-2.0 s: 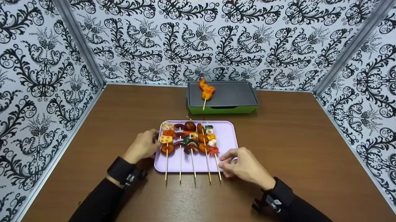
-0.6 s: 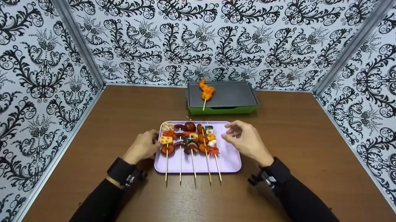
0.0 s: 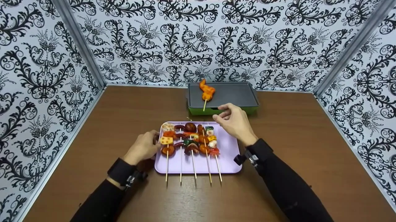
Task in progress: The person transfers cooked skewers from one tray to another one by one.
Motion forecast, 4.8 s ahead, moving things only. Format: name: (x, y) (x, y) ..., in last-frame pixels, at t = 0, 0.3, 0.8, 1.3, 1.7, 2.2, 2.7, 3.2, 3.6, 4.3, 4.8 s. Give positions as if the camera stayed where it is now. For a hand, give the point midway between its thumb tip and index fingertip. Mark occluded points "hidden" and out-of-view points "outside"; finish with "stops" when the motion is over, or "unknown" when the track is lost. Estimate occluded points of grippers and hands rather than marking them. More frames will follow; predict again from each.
right hand: (217, 115) (214, 110) (210, 109) (206, 107) (205, 107) (208, 107) (212, 111) (213, 110) (215, 114) stops

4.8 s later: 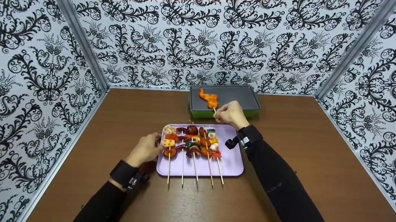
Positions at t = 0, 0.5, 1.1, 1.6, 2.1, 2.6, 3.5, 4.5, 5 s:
orange chicken wing skewer: (212, 100) (212, 99) (214, 99) (217, 101) (221, 104) (223, 107) (227, 115) (231, 124) (231, 130)
right hand: (217, 118) (215, 117) (216, 118) (220, 121) (224, 125) (227, 129) (231, 138) (235, 150) (237, 156)

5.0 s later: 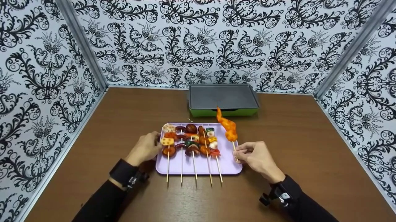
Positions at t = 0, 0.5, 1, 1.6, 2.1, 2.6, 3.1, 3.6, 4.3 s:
orange chicken wing skewer: (230, 129) (231, 133) (230, 139) (230, 143) (230, 145) (229, 146) stops
right hand: (236, 155) (237, 159) (237, 165) (235, 168) (236, 170) (235, 170) (235, 171) stops

